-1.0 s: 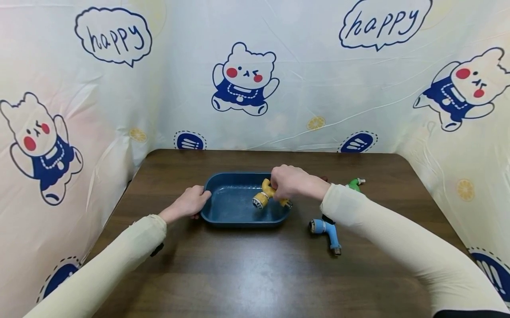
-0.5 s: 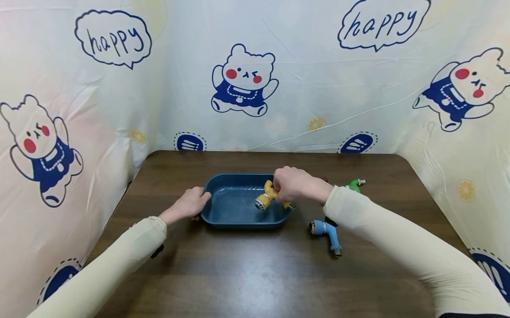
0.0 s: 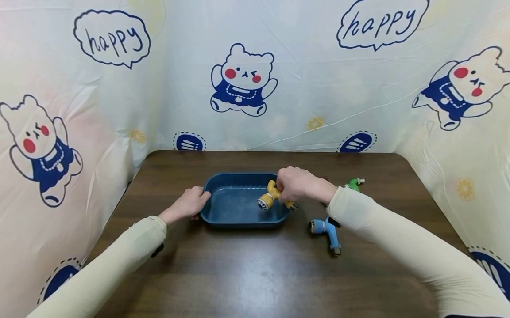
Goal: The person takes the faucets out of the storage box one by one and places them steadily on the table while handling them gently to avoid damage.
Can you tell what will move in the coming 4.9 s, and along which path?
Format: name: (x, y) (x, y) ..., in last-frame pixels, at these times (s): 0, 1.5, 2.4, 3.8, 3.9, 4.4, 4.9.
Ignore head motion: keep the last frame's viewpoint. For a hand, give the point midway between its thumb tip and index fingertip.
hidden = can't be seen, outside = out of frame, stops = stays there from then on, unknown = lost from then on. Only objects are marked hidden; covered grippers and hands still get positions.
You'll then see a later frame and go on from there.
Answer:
yellow faucet: (275, 195) (284, 194) (290, 194) (301, 198) (302, 198) (305, 200) (309, 201)
right hand: (276, 199) (286, 199) (289, 201) (301, 203) (302, 204) (305, 205) (308, 206)

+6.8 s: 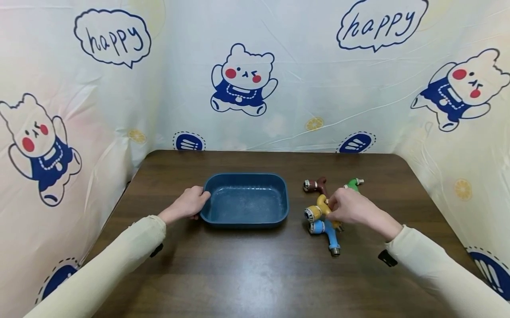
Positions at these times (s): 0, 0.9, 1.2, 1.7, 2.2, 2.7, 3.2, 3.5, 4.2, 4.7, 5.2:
yellow faucet: (324, 209) (334, 212) (337, 212) (342, 213) (348, 216) (356, 218) (363, 223) (367, 224) stops
right hand: (322, 217) (331, 221) (334, 221) (339, 222) (345, 224) (352, 227) (360, 233) (364, 235) stops

